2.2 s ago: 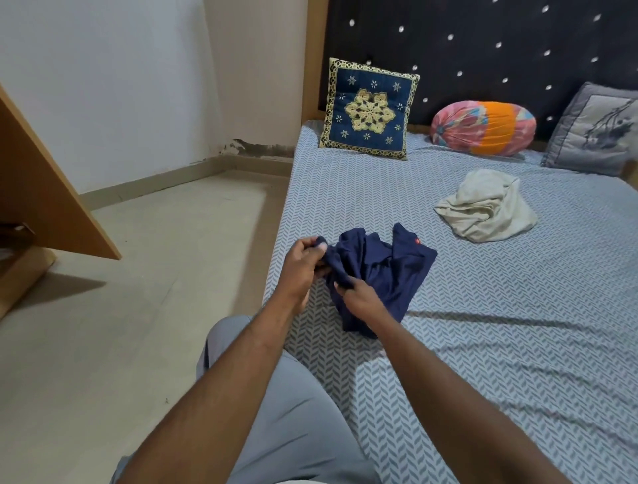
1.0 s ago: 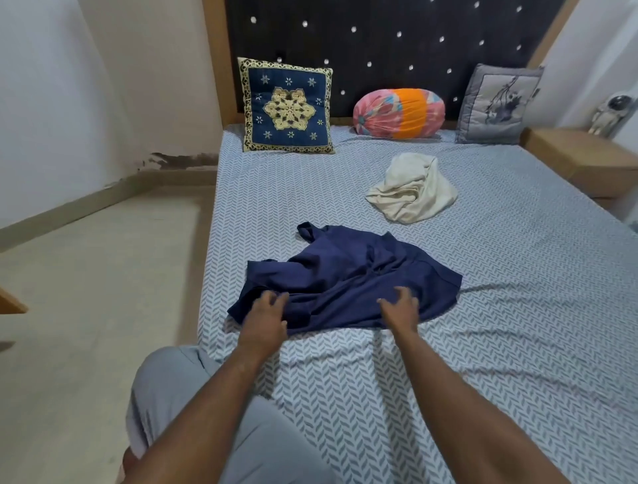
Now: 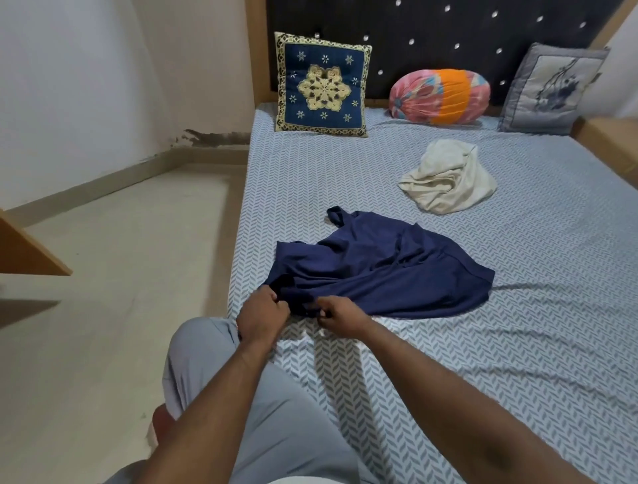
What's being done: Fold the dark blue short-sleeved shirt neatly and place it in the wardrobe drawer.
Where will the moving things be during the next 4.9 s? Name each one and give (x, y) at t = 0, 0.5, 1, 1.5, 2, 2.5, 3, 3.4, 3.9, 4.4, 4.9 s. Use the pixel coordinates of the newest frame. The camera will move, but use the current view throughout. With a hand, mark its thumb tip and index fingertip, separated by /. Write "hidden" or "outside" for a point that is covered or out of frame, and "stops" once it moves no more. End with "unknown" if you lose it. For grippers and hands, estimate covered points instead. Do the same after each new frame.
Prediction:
dark blue short-sleeved shirt: (377, 266) (375, 268) (374, 269) (374, 268) (374, 269) (374, 269) (375, 268) (366, 271) (376, 273) (370, 68) (365, 196)
left hand: (278, 304)/(274, 301) (275, 311)/(280, 314) (275, 309)/(271, 298) (263, 311)/(255, 298) (271, 301)/(264, 294) (265, 293)/(263, 292) (261, 281)/(267, 273) (258, 271)/(262, 262) (265, 294)/(263, 294) outside (266, 217)/(273, 210)
right hand: (321, 318)/(315, 310) (333, 293)/(330, 284) (345, 289)/(344, 290) (307, 298)/(302, 281) (305, 291)/(303, 290) (300, 298)/(300, 297) (333, 297)/(334, 288) (428, 294)/(436, 282) (432, 297)/(437, 293) (536, 4)/outside (473, 227)/(475, 220)

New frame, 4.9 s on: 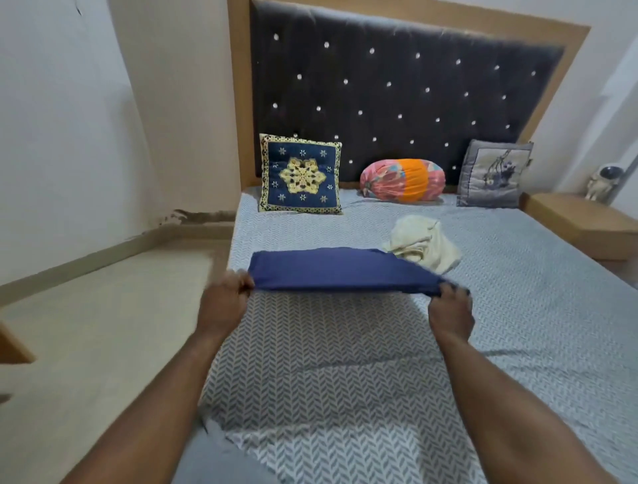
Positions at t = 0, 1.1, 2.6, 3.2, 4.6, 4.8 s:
dark blue short-sleeved shirt: (339, 271) (331, 384) (343, 366) (343, 351) (344, 349) (346, 356)
left hand: (245, 296)/(251, 289) outside/(242, 469) (333, 359)/(321, 313) (329, 332)/(317, 285) (322, 328)/(310, 305) (333, 352)/(327, 330)
right hand: (439, 297)/(440, 290) outside (434, 329)/(435, 329) (401, 279)/(408, 281) (364, 313)/(366, 309) (383, 334)/(383, 331)

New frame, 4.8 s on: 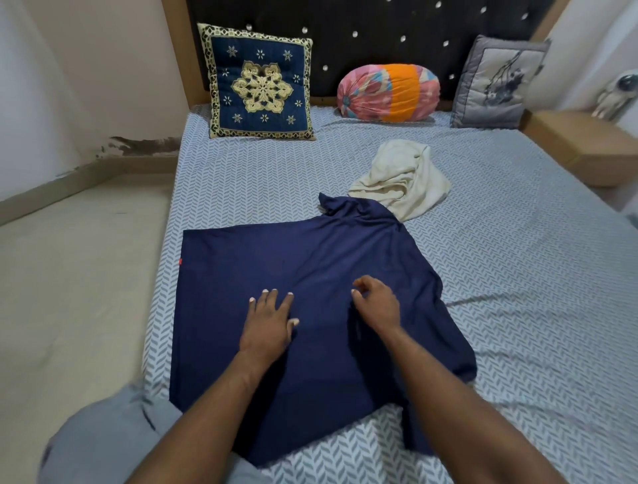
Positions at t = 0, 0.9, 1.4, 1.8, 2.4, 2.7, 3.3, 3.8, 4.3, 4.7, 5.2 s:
dark blue short-sleeved shirt: (311, 319) (318, 321) (319, 319) (318, 321) (320, 316) (321, 317) (310, 332) (308, 333) (313, 334) (315, 324) (315, 318)
left hand: (296, 317)/(290, 290) (294, 396)/(288, 336) (297, 392)/(287, 344) (292, 400)/(292, 340) (296, 398)/(291, 322) (295, 397)/(290, 327) outside/(250, 454) (219, 474)/(226, 439) (248, 415)/(245, 395) (306, 368)/(294, 311) (303, 362)/(298, 282)
right hand: (356, 292)/(356, 288) (463, 323)/(472, 328) (460, 328)/(481, 333) (445, 306)/(448, 296) (442, 292)/(441, 282) (447, 307)/(455, 293) (454, 409)/(474, 402) (471, 420)/(491, 430) (470, 377)/(475, 381) (472, 317)/(479, 315) (447, 267)/(448, 269)

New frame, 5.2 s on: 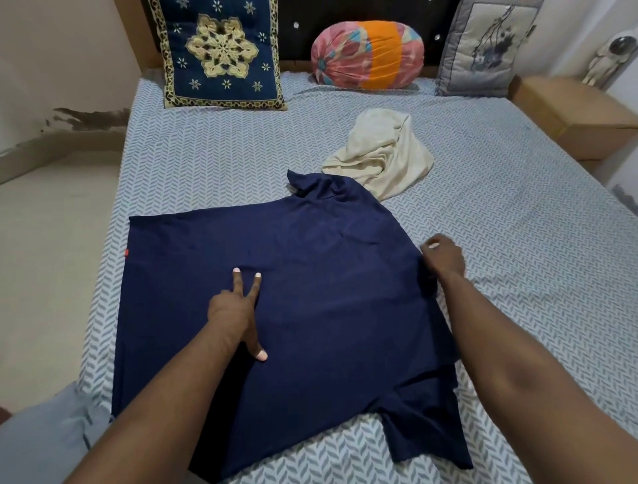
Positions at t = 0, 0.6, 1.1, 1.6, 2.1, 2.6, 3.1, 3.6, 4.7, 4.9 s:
dark blue short-sleeved shirt: (281, 307) (280, 307) (270, 322) (274, 330) (270, 306) (274, 282) (275, 282) (271, 279) stops
left hand: (265, 357)/(260, 269) (266, 354)/(247, 269) outside/(230, 451) (166, 477)/(171, 442) (118, 377)/(131, 369) (120, 325)/(117, 313) (267, 348)/(258, 301) (269, 346)/(259, 294) (184, 302)/(180, 297) (175, 302)/(177, 296)
right hand: (423, 247)/(424, 249) (346, 280)/(350, 265) (372, 418)/(369, 391) (388, 397)/(383, 384) (373, 306)/(361, 304) (347, 272)/(346, 268) (365, 312)/(370, 292) (423, 266)/(420, 267) (391, 256)/(394, 260) (396, 249)/(393, 249)

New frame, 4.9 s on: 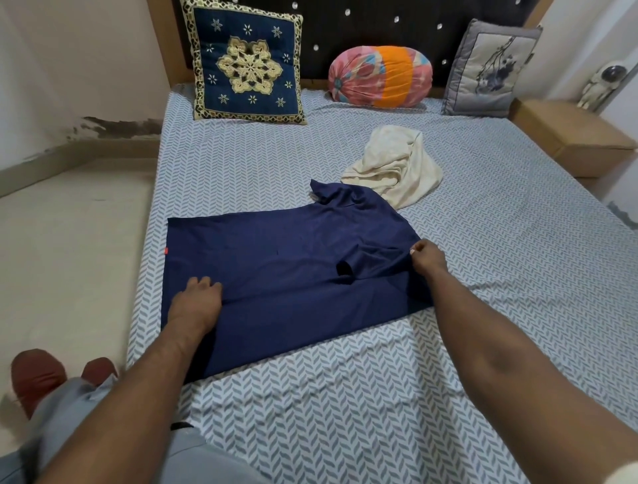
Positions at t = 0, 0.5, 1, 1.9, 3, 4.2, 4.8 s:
dark blue short-sleeved shirt: (299, 281) (300, 279) (298, 282) (305, 281) (299, 286) (299, 296) (298, 294)
left hand: (214, 297)/(215, 292) (289, 337)/(279, 294) (290, 337)/(276, 285) (229, 277)/(220, 256) (161, 269)/(171, 267) (271, 303)/(246, 265) (275, 311)/(251, 255)
right hand: (414, 254)/(412, 254) (370, 250)/(368, 250) (382, 288)/(384, 289) (349, 249)/(353, 245) (347, 239)/(349, 239) (407, 260)/(426, 262) (440, 237)/(435, 248)

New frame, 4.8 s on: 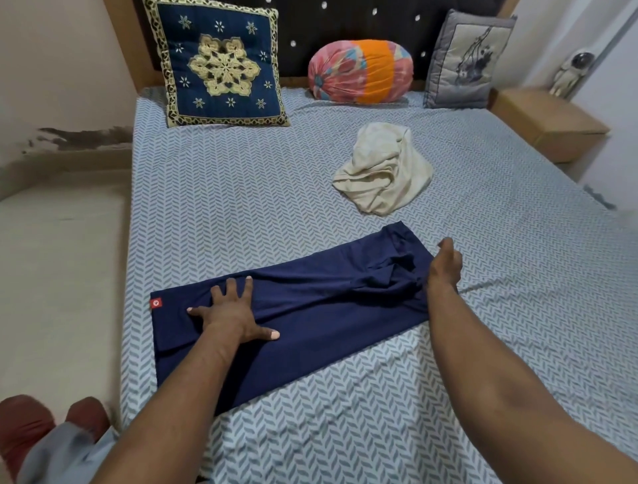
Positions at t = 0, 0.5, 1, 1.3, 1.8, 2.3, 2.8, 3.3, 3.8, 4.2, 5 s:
left hand: (281, 336)/(247, 276) (279, 336)/(248, 269) (280, 337)/(245, 272) (281, 335)/(242, 275) (281, 334)/(242, 278) (281, 335)/(239, 272) (282, 335)/(240, 274) (282, 335)/(240, 274) (282, 331)/(236, 286) (282, 331)/(237, 287) (265, 337)/(229, 295)
right hand: (444, 241)/(438, 251) (404, 243)/(394, 239) (388, 268)/(378, 258) (387, 272)/(390, 270) (369, 300)/(371, 301) (403, 264)/(403, 257) (400, 263)/(398, 256) (378, 262)/(379, 246) (435, 290)/(443, 290) (442, 285)/(439, 280) (420, 278)/(424, 279)

